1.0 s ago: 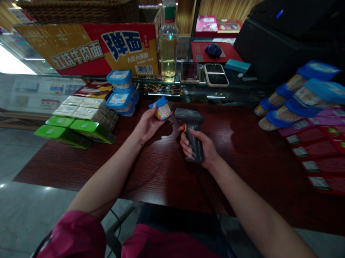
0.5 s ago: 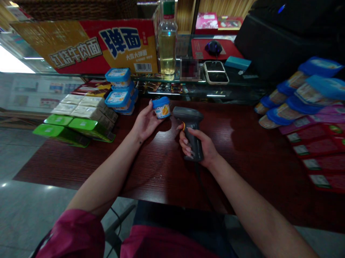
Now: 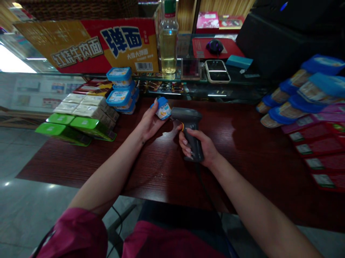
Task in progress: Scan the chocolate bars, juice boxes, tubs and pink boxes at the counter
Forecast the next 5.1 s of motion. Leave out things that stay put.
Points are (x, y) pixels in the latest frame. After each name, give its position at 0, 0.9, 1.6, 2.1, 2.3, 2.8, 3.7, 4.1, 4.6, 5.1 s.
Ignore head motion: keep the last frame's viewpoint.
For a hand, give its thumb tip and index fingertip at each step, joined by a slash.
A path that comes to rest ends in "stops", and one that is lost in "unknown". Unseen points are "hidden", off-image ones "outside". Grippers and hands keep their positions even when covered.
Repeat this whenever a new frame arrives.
black handheld barcode scanner: (190, 128) (186, 131) (192, 130) (192, 132) (193, 132) (241, 140) (311, 174) (234, 134) (196, 125) (199, 126)
round blue-lidded snack tub: (163, 109) (160, 108) (154, 122) (119, 124) (119, 121) stops
square light-blue-lidded snack tub: (322, 88) (322, 88) (322, 88) (322, 88) (322, 88) (322, 88) (331, 79) (180, 111) (160, 105) (164, 107)
left hand: (158, 98)/(163, 101) (160, 100)/(161, 102) (162, 129)/(152, 112) (126, 140)/(135, 127) (126, 135)/(133, 121) (189, 139)/(196, 128) (327, 91)/(331, 73) (175, 111)/(179, 109) (154, 98)/(163, 100) (158, 102)/(166, 101)
right hand: (186, 129)/(180, 130) (180, 133)/(178, 134) (185, 130)/(182, 130) (185, 132)/(182, 132) (186, 132)/(183, 133) (236, 139)/(228, 136) (312, 170)/(288, 161) (232, 133)/(218, 133) (195, 124)/(186, 126) (195, 125)/(188, 129)

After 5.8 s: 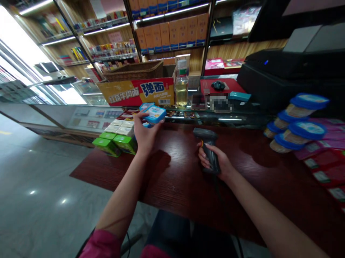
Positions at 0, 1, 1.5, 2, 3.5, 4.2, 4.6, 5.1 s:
black handheld barcode scanner: (208, 146) (240, 146) (344, 195) (339, 192) (204, 145) stops
square light-blue-lidded snack tub: (154, 115) (144, 116) stops
round blue-lidded snack tub: (303, 133) (303, 133) (303, 133) (265, 128) (174, 129) (178, 131) (177, 129) (175, 127)
left hand: (161, 120)/(148, 115) (186, 126)/(176, 110) (292, 144)/(300, 122) (270, 129)/(249, 115) (169, 126)/(177, 124) (174, 128)/(179, 125) (171, 127)/(179, 127) (170, 125)/(178, 126)
right hand: (204, 145)/(200, 147) (234, 143)/(229, 142) (333, 188)/(317, 182) (330, 187)/(312, 182) (201, 144)/(196, 146) (199, 147)/(194, 147) stops

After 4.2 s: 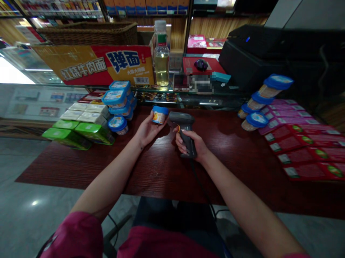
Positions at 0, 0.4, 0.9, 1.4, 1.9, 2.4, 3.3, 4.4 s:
black handheld barcode scanner: (185, 130) (186, 130) (186, 130) (184, 132) (184, 132) (188, 133) (240, 143) (267, 149)
round blue-lidded snack tub: (160, 115) (158, 113) (156, 111) (159, 113) (158, 113) (107, 110) (113, 116) (114, 118)
round blue-lidded snack tub: (254, 122) (254, 122) (254, 122) (254, 122) (254, 122) (254, 122) (254, 122) (202, 116)
left hand: (155, 112)/(161, 109) (151, 111)/(160, 110) (150, 109)/(159, 110) (151, 111)/(158, 109) (154, 112)/(158, 109) (115, 117)/(96, 104) (130, 120)/(108, 106) (199, 113)/(199, 114)
right hand: (182, 131)/(176, 131) (182, 131)/(177, 131) (181, 130)/(177, 131) (178, 133)/(175, 133) (178, 135)/(176, 134) (181, 134)/(179, 133) (232, 142)/(226, 140) (268, 145)/(250, 144)

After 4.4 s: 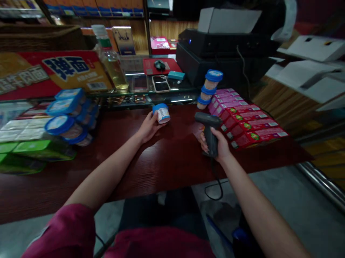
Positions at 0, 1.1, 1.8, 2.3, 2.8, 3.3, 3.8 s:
black handheld barcode scanner: (210, 130) (141, 126) (148, 128) (152, 127) (151, 127) (207, 121) (221, 117)
round blue-lidded snack tub: (162, 113) (114, 115) (34, 118) (40, 117) (38, 120) stops
left hand: (158, 111)/(159, 112) (118, 117)/(108, 110) (46, 121)/(13, 113) (62, 124)/(23, 109) (65, 129)/(17, 109) (171, 117)/(172, 108) (204, 107)/(199, 100)
right hand: (208, 127)/(200, 130) (137, 123)/(135, 127) (145, 124)/(142, 129) (150, 123)/(146, 128) (149, 124)/(145, 128) (207, 117)/(198, 116) (230, 110)/(210, 111)

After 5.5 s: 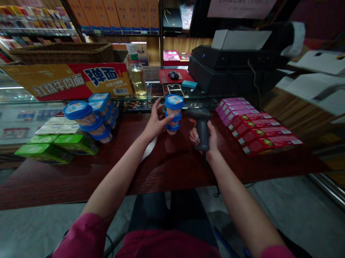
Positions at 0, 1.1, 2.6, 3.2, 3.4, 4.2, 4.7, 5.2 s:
black handheld barcode scanner: (201, 125) (162, 136) (160, 146) (205, 137) (189, 136) (159, 141) (161, 140) (161, 144)
round blue-lidded snack tub: hidden (138, 123) (98, 149) stops
round blue-lidded snack tub: (173, 119) (173, 119) (173, 119) (168, 116) (149, 117) (139, 125) (140, 125) (80, 140)
right hand: (208, 118)/(190, 122) (166, 132)/(155, 138) (162, 143)/(154, 147) (213, 133)/(194, 132) (195, 133)/(178, 134) (161, 138)/(152, 140) (165, 137)/(154, 140) (163, 140)/(154, 144)

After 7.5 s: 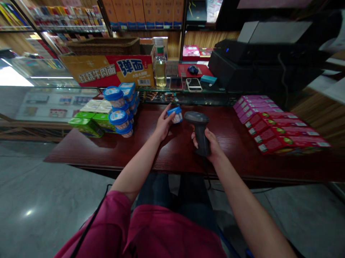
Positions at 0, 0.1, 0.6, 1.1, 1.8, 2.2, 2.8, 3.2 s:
black handheld barcode scanner: (199, 129) (200, 129) (173, 131) (182, 129) (335, 186) outside (208, 102) (201, 107)
round blue-lidded snack tub: (175, 115) (173, 116) (101, 105) (111, 107) hidden hidden (109, 109) (109, 109)
red snack box: (294, 145) (294, 145) (294, 145) (294, 145) (329, 153) (310, 162) (176, 95) (175, 96)
left hand: (176, 112)/(172, 105) (176, 117)/(170, 107) (114, 108)/(100, 102) (119, 111)/(106, 101) (286, 156)/(292, 136) (262, 152)/(267, 140) (165, 100)/(165, 100) (166, 107)/(166, 95)
right hand: (205, 129)/(194, 129) (205, 129)/(194, 130) (175, 129)/(171, 133) (186, 128)/(180, 130) outside/(319, 178) outside/(327, 181) (214, 97)/(201, 102) (205, 102)/(196, 107)

